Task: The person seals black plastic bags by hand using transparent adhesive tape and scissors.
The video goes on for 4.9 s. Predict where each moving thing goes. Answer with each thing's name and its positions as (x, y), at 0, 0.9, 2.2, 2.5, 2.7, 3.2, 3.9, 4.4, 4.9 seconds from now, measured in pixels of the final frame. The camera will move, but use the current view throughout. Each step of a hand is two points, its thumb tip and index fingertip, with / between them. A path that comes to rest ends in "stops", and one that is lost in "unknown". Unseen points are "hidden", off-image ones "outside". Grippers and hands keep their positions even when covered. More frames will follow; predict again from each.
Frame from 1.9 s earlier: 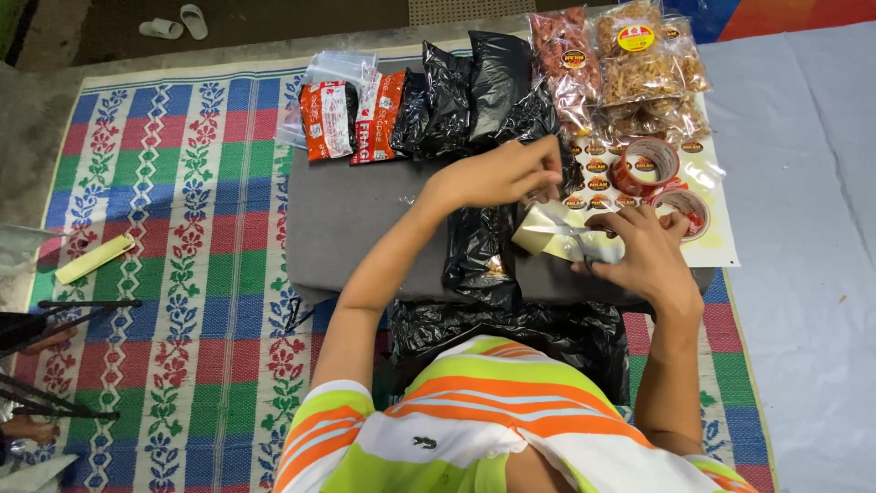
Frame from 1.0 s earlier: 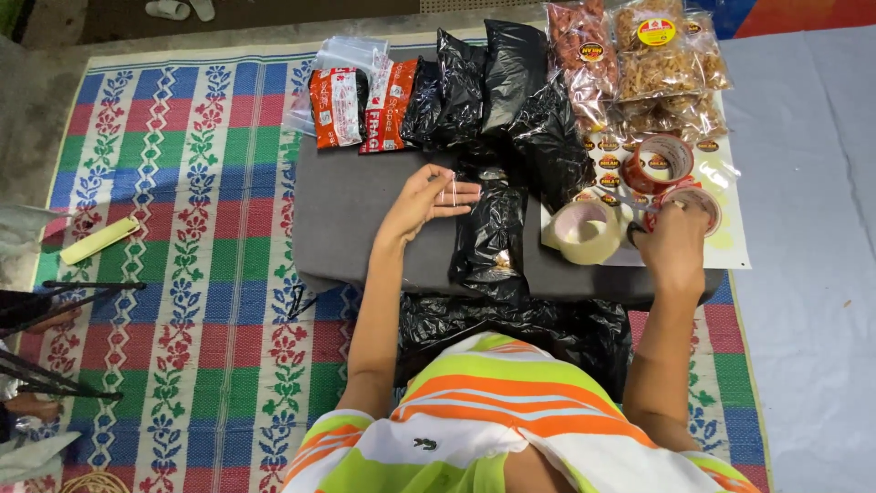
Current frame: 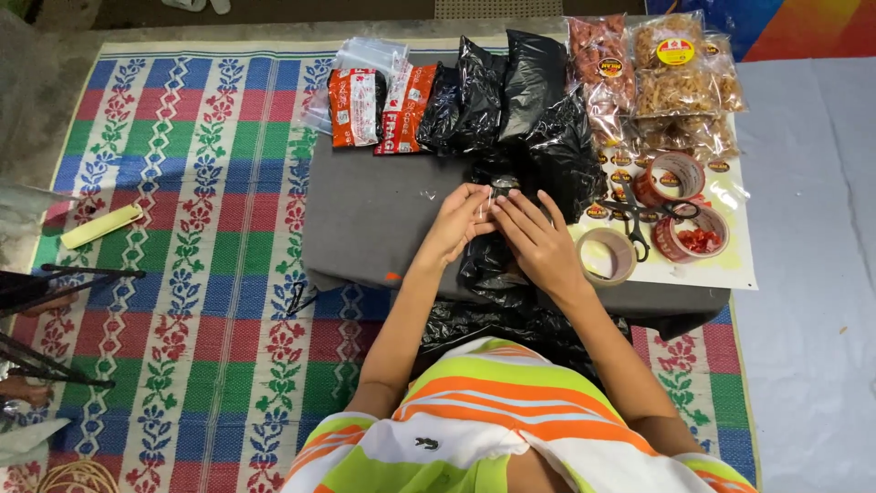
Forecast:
black plastic bag package: (495, 240) (495, 238) (505, 253) stops
left hand: (486, 188)/(488, 192) (488, 181)/(469, 161) (482, 209)/(486, 206) (478, 212)/(484, 205) (476, 211)/(486, 200) (475, 223)/(481, 206) (488, 225)/(483, 218) (483, 233)/(465, 201) (493, 233)/(481, 202)
right hand: (500, 223)/(490, 205) (547, 202)/(542, 184) (514, 200)/(491, 183) (520, 217)/(492, 198) (516, 223)/(490, 206) (518, 223)/(492, 205) (505, 235)/(490, 222) (488, 256)/(478, 223) (488, 257)/(483, 228)

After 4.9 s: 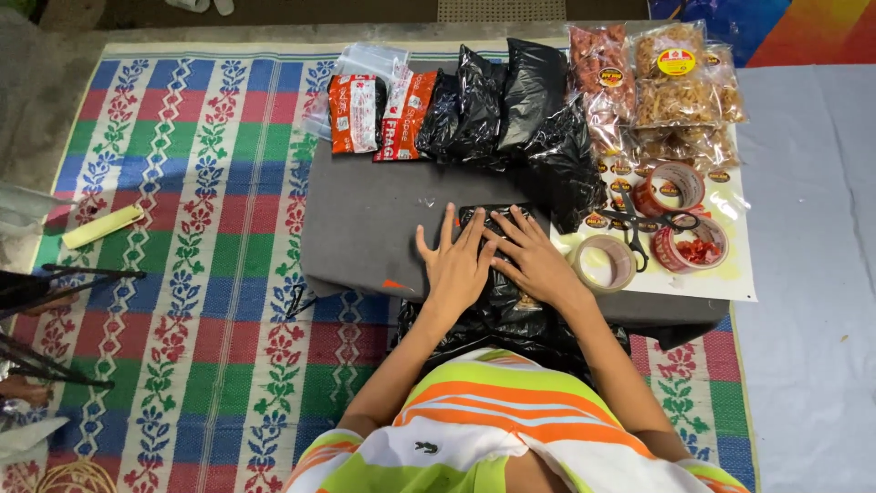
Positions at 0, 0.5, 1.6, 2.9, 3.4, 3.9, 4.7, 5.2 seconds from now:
black plastic bag package: (502, 266) (501, 266) (498, 258) (488, 226) (487, 220) stops
left hand: (493, 242)/(481, 211) (507, 255)/(485, 211) (466, 306)/(489, 283) (477, 267)/(499, 265) (476, 277)/(498, 253) (480, 269)/(501, 252) (499, 269)/(498, 248) (475, 267)/(475, 241)
right hand: (488, 265)/(483, 236) (501, 252)/(510, 211) (544, 277)/(527, 251) (517, 282)/(509, 250) (524, 295)/(509, 245) (519, 271)/(516, 242) (516, 265)/(500, 222) (508, 266)/(506, 199)

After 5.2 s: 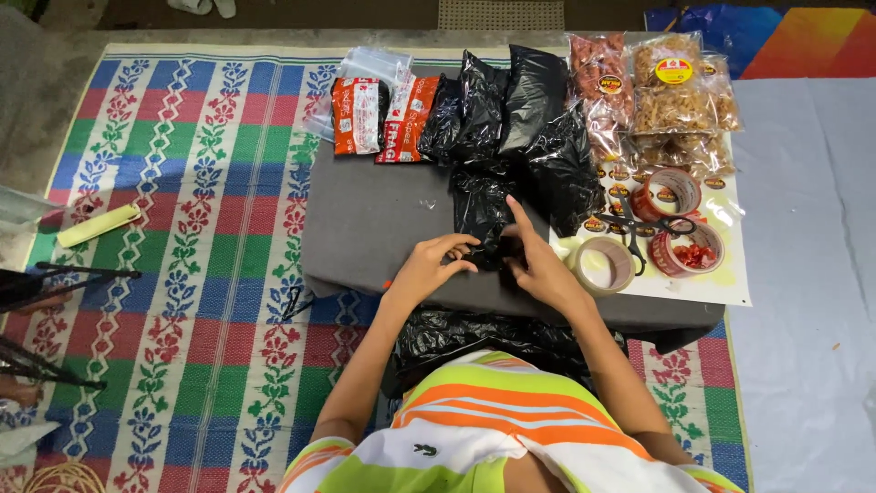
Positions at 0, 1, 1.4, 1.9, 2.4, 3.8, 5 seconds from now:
clear tape roll: (601, 266) (601, 266) (601, 266) (601, 266) (599, 257) (517, 198) (543, 175)
left hand: (477, 266)/(478, 240) (491, 248)/(496, 243) (511, 216)/(509, 210) (532, 188)/(541, 184) (529, 185)/(535, 183) (481, 171)/(498, 174) (515, 183)/(518, 153)
right hand: (510, 265)/(510, 198) (517, 254)/(513, 261) (512, 216)/(510, 229) (569, 176)/(569, 209) (599, 240)/(591, 230) (533, 193)/(516, 167) (541, 207)/(565, 151)

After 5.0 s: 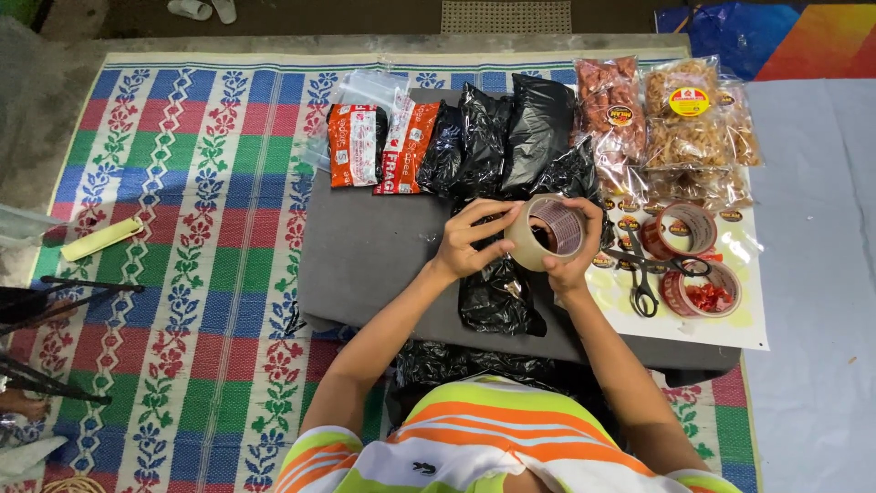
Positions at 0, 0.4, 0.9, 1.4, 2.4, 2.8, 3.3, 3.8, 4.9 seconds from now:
left hand: (516, 244)/(520, 212) (516, 235)/(518, 228) (515, 231)/(512, 232) (509, 225)/(505, 226) (518, 233)/(517, 236) (512, 229)/(510, 229) (518, 237)/(519, 236) (512, 230)/(514, 231) (518, 235)/(514, 230)
right hand: (545, 264)/(571, 200) (546, 259)/(584, 210) (526, 255)/(574, 213) (520, 263)/(565, 219) (545, 258)/(580, 215) (540, 265)/(575, 220) (542, 259)/(581, 219) (533, 254)/(573, 217) (547, 252)/(578, 215)

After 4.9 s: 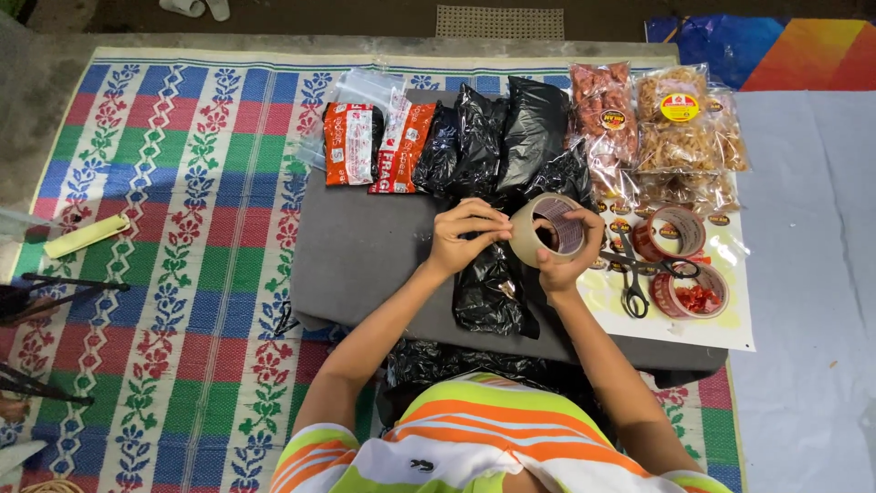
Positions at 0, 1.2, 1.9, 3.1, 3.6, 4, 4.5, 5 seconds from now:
clear tape roll: (549, 230) (521, 266) (513, 278) (544, 285) (517, 299) (508, 301) (500, 299) (502, 295)
black-handled scissors: (637, 270) (637, 270) (637, 270) (637, 270) (671, 272) (666, 294) (566, 296) (574, 295)
left hand: (513, 233)/(509, 227) (508, 235)/(505, 241) (476, 215)/(480, 222) (539, 246)/(540, 254) (519, 252)/(521, 260) (511, 254)/(511, 263) (511, 251)/(509, 258) (517, 250)/(516, 257)
right hand: (541, 250)/(572, 214) (533, 281)/(534, 262) (523, 300)/(529, 292) (642, 313)/(654, 272) (670, 276)/(666, 273) (668, 315)/(675, 277) (574, 338)/(581, 284) (588, 333)/(579, 282)

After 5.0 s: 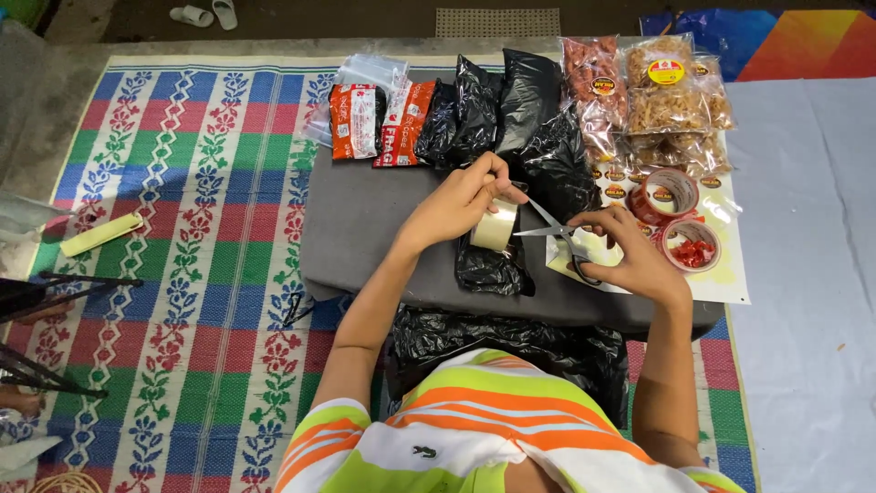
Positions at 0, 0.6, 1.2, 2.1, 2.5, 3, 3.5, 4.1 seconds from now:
clear tape roll: (494, 225) (502, 235) (506, 223) (596, 240) stops
black-handled scissors: (564, 233) (551, 219) (563, 221) (566, 228) (590, 225) (606, 221) (610, 243) (610, 243)
left hand: (506, 179)/(506, 188) (523, 191)/(521, 194) (513, 164)/(517, 172) (474, 176)/(477, 182) (472, 185)/(476, 191) (477, 193)/(480, 200) (497, 209)/(502, 213) (495, 199)/(501, 199)
right hand: (579, 269)/(569, 221) (570, 242)/(552, 208) (575, 239)/(560, 210) (577, 259)/(583, 225) (589, 259)/(606, 230) (615, 253)/(633, 229) (511, 232)/(519, 221) (523, 207)/(522, 201)

